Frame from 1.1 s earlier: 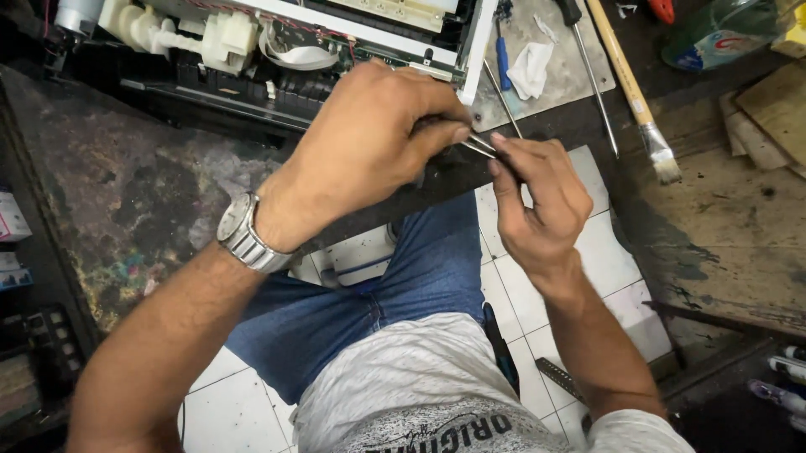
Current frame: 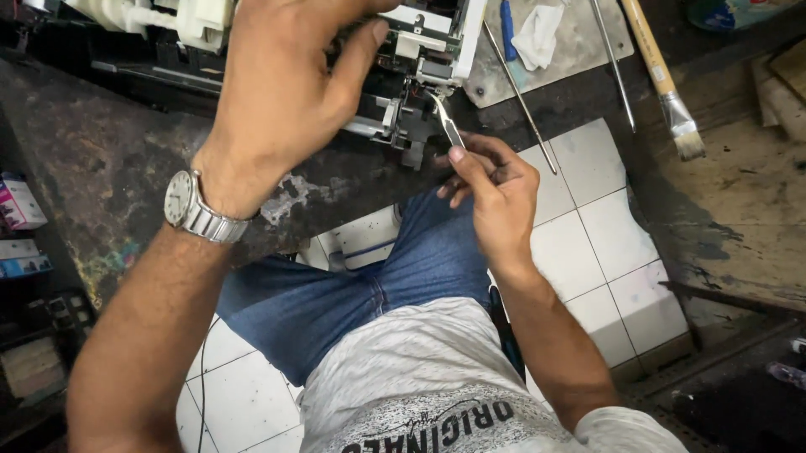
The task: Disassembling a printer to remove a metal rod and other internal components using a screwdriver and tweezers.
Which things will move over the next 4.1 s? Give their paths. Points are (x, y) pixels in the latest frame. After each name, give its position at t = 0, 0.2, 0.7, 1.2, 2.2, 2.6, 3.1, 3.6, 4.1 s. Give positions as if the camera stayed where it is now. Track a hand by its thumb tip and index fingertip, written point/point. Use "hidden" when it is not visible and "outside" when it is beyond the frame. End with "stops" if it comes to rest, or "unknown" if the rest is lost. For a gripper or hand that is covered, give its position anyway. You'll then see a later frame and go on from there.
curved metal tweezers: (451, 131) (446, 131) (444, 128) (447, 123) (462, 111) (464, 123) (458, 121) (450, 126) (463, 141)
left hand: (377, 26)/(388, 7) (380, 31)/(388, 14) (385, 32)/(390, 19) (389, 35)/(394, 23) stops
right hand: (452, 152)/(453, 142) (447, 150)/(447, 142) (448, 142)/(446, 139) (452, 135)/(452, 133) (468, 113)/(481, 120) (471, 134)/(474, 136) (461, 136)/(464, 135) (453, 144)/(455, 137) (470, 159)/(473, 143)

